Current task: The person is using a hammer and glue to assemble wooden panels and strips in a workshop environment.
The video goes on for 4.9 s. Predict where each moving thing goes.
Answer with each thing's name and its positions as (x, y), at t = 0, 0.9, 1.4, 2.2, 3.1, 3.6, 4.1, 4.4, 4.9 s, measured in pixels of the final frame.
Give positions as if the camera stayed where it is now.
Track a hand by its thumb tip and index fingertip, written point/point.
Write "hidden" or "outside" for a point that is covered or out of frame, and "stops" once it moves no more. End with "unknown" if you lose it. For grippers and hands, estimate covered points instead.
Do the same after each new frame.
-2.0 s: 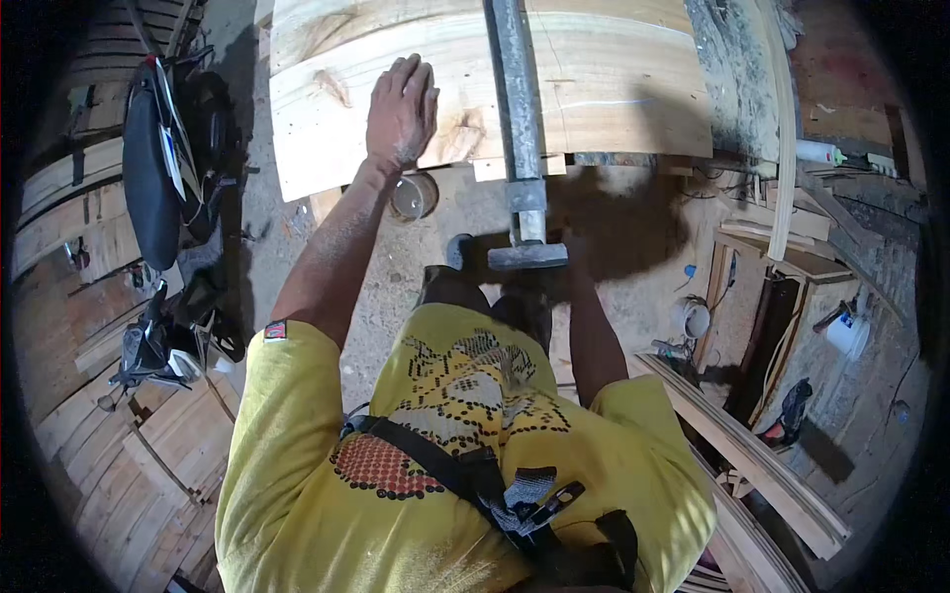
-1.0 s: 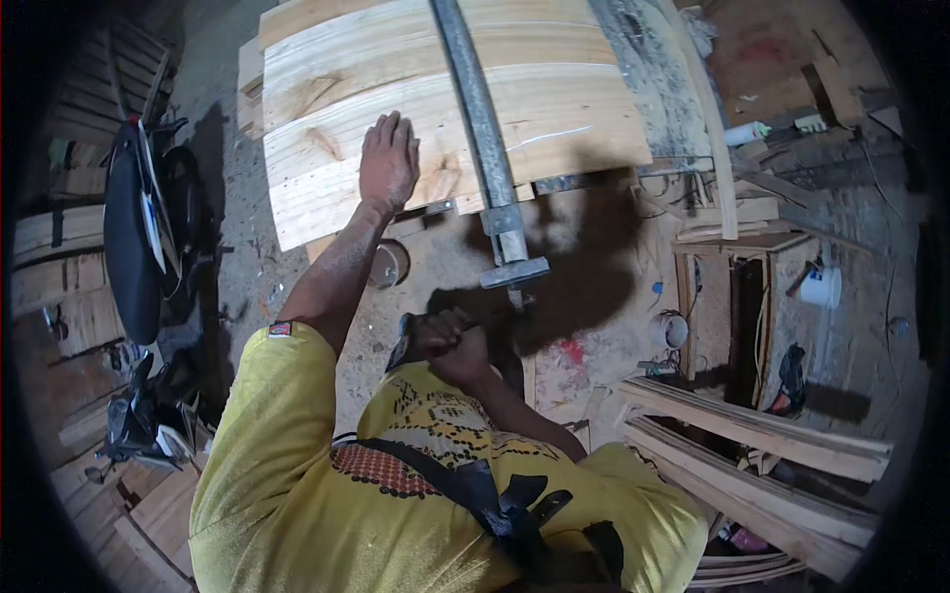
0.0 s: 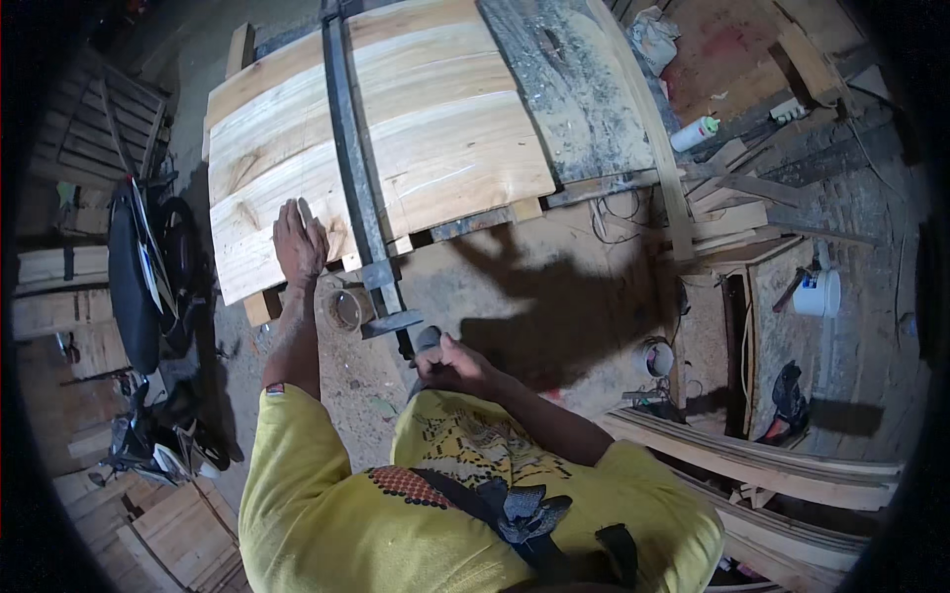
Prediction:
claw hammer with red and black handle: hidden hidden hidden (508, 159) (521, 101) (515, 97) (520, 32) outside outside
long metal bar clamp with crank handle: (353, 156) (341, 122) stops
left hand: (312, 220)/(294, 199) (293, 278)/(270, 268) (407, 257)/(379, 239) (447, 192)/(424, 158) (429, 133)/(405, 103) (425, 130)/(401, 101) (417, 87)/(384, 73) (412, 88)/(381, 77) (406, 57)/(387, 47)
right hand: (441, 335)/(437, 382) (775, 292)/(782, 286) (784, 247)/(798, 239) (559, 187)/(535, 157) (556, 123)/(543, 99) (549, 123)/(532, 97) (546, 73)/(537, 55) (522, 10)/outside outside

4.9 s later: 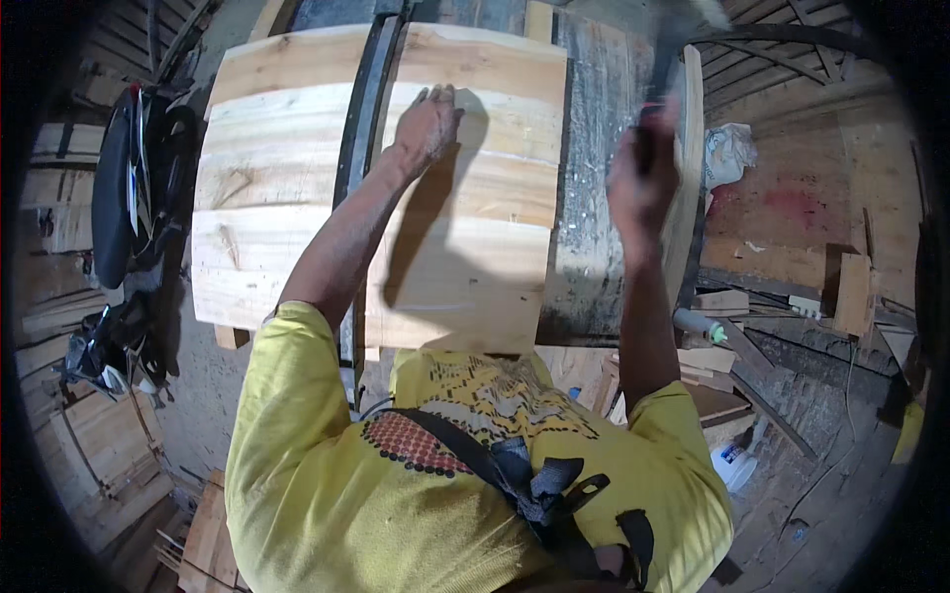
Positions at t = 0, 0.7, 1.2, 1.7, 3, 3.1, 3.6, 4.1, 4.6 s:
claw hammer with red and black handle: (663, 77) (609, 125) (547, 223) (520, 312) (256, 241) (248, 237) (270, 223) (276, 221) (249, 182)
left hand: (461, 117)/(446, 90) (477, 112)/(468, 86) (486, 121)/(472, 104) (240, 343)/(246, 333) (221, 236)/(237, 230) (221, 239)/(236, 232) (228, 191)/(222, 201) (235, 201)/(228, 205) (233, 194)/(240, 192)
right hand: (627, 137)/(659, 100) (595, 160)/(621, 129) (547, 272)/(554, 231) (524, 352)/(532, 321) (271, 307)/(259, 272) (263, 310)/(250, 276) (289, 271)/(276, 235) (295, 282)/(275, 240) (260, 247)/(252, 206)

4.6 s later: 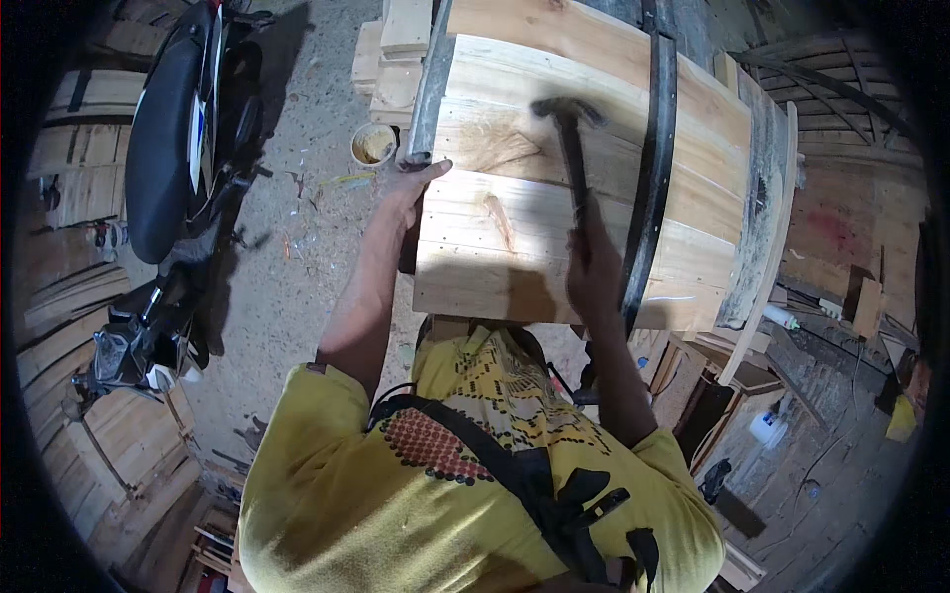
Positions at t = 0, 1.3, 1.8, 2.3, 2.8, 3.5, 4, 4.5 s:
claw hammer with red and black handle: (574, 163) (672, 70) (658, 116) (692, 160) (694, 157) (696, 199) (707, 207) (671, 231)
left hand: (446, 156)/(434, 153) (457, 45)/(450, 46) (461, 48)/(454, 50) (457, 45)/(450, 45) (453, 44)/(446, 42) (566, 158)/(570, 129) (559, 155)/(565, 126) (537, 231)/(549, 199)
right hand: (580, 239)/(592, 195) (652, 126)/(677, 91) (644, 161)/(669, 131) (699, 188)/(710, 162) (702, 188)/(718, 169) (689, 233)/(706, 212) (695, 231)/(718, 211) (644, 284)/(676, 261)

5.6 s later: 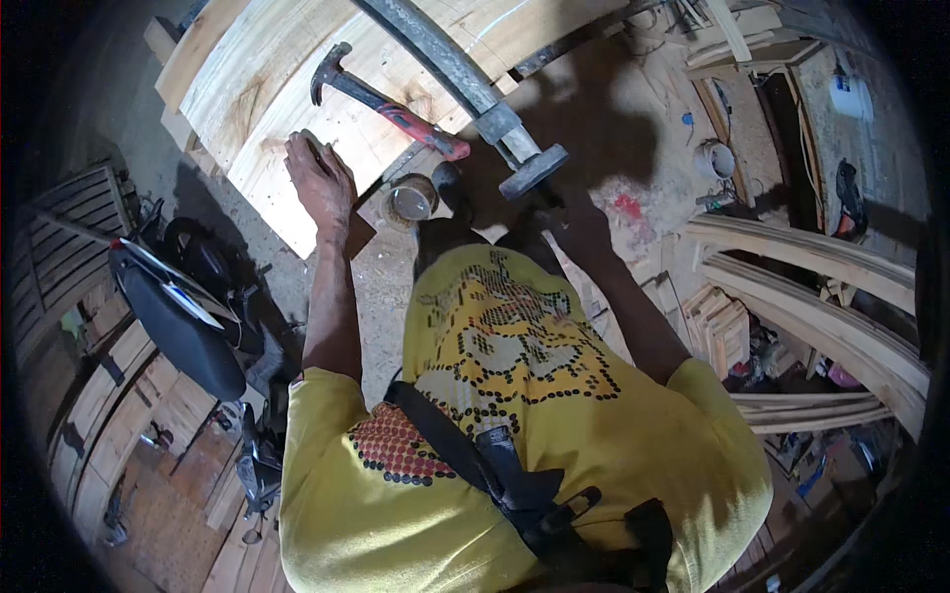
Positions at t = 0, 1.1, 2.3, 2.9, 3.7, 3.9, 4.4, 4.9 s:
claw hammer with red and black handle: (380, 105) (380, 105) (380, 105) (380, 105) (380, 105) (380, 105) (369, 88) outside
long metal bar clamp with crank handle: (441, 56) (431, 49) (433, 44) (393, 26) (404, 17) outside (395, 11) outside
left hand: (327, 149)/(303, 134) (333, 145)/(304, 132) (416, 153)/(379, 102) (404, 146)/(362, 103) (330, 153)/(290, 150) (327, 155)/(288, 152) (324, 160)/(286, 162) (402, 7)/outside
right hand: (549, 213)/(557, 195) (643, 164)/(632, 138) (540, 171)/(544, 171) (483, 246)/(489, 238) (467, 283)/(468, 275) (563, 227)/(552, 251) (421, 127)/(399, 99) outside

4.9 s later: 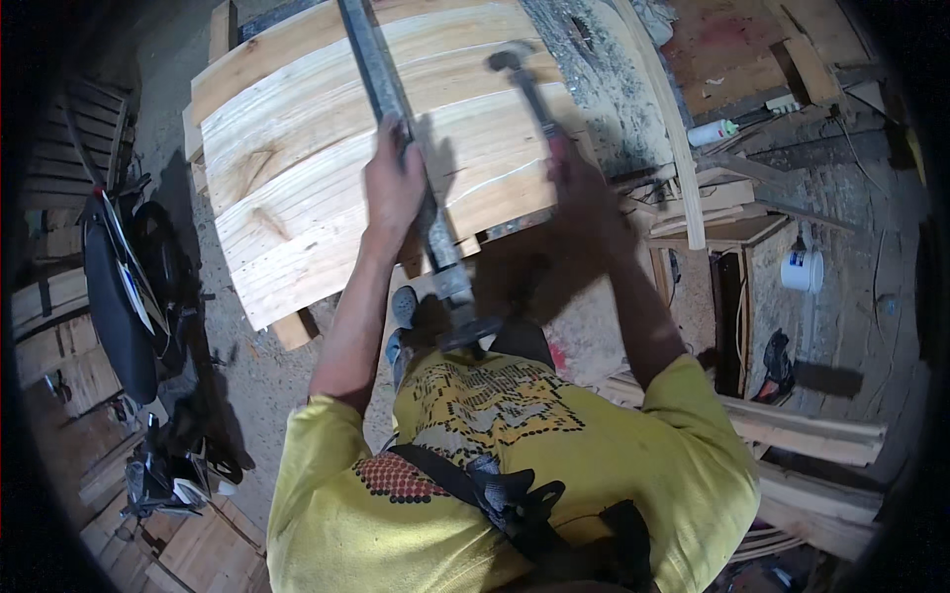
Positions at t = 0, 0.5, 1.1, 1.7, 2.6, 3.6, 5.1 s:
claw hammer with red and black handle: (536, 104) (611, 90) (643, 68) (571, 65) (626, 96) (639, 109) (641, 121)
white glue bottle with green cap: (711, 133) (711, 133) (711, 133) (711, 133) (711, 133) (711, 133) (697, 99)
long metal bar clamp with crank handle: (398, 133) (431, 173) stops
left hand: (412, 146)/(387, 117) (505, 111)/(491, 88) (567, 115)/(527, 80) (541, 106)/(520, 88) (551, 176)/(529, 153) (571, 169)/(548, 150) (546, 215)/(529, 202)
right hand: (547, 165)/(552, 135) (617, 121)/(629, 95) (652, 105)/(657, 73) (602, 94)/(585, 71) (647, 128)/(639, 99) (658, 141)/(658, 114) (706, 127)/(694, 117)

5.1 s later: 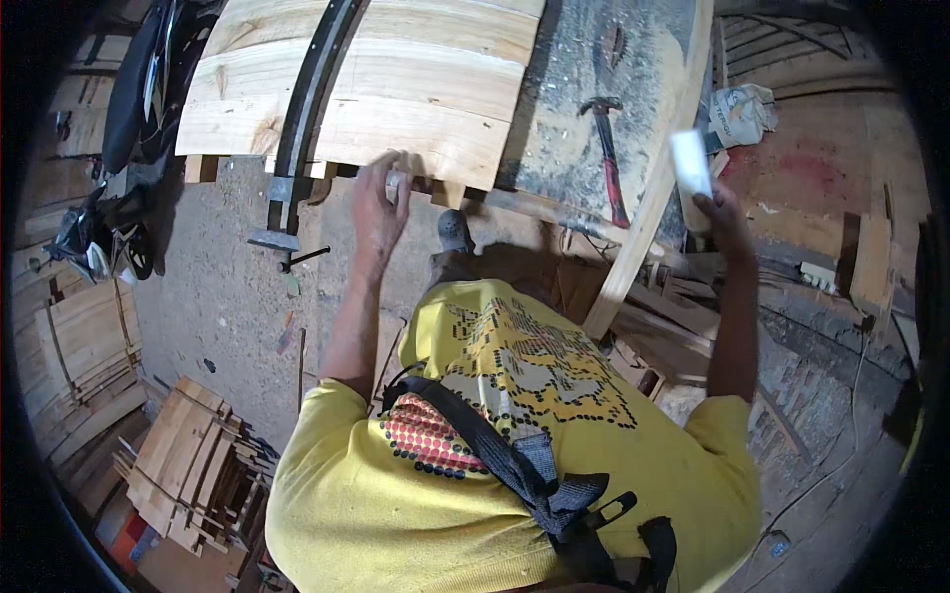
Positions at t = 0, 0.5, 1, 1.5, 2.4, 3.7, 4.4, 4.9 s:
white glue bottle with green cap: (690, 166) (498, 63) (476, 67) (516, 79) (569, 114) (648, 139) (663, 134) (663, 134)
left hand: (415, 179)/(404, 157) (417, 174)/(394, 139) (418, 174)/(395, 142) (415, 171)/(393, 139) (468, 148)/(448, 106) (483, 173)/(477, 134) (428, 169)/(405, 133) (429, 168)/(404, 133)
right hand: (685, 204)/(682, 190) (468, 84)/(490, 70) (449, 88)/(470, 75) (490, 98)/(512, 87) (538, 124)/(556, 111) (654, 155)/(663, 136) (533, 134)/(548, 106) (523, 179)/(517, 168)

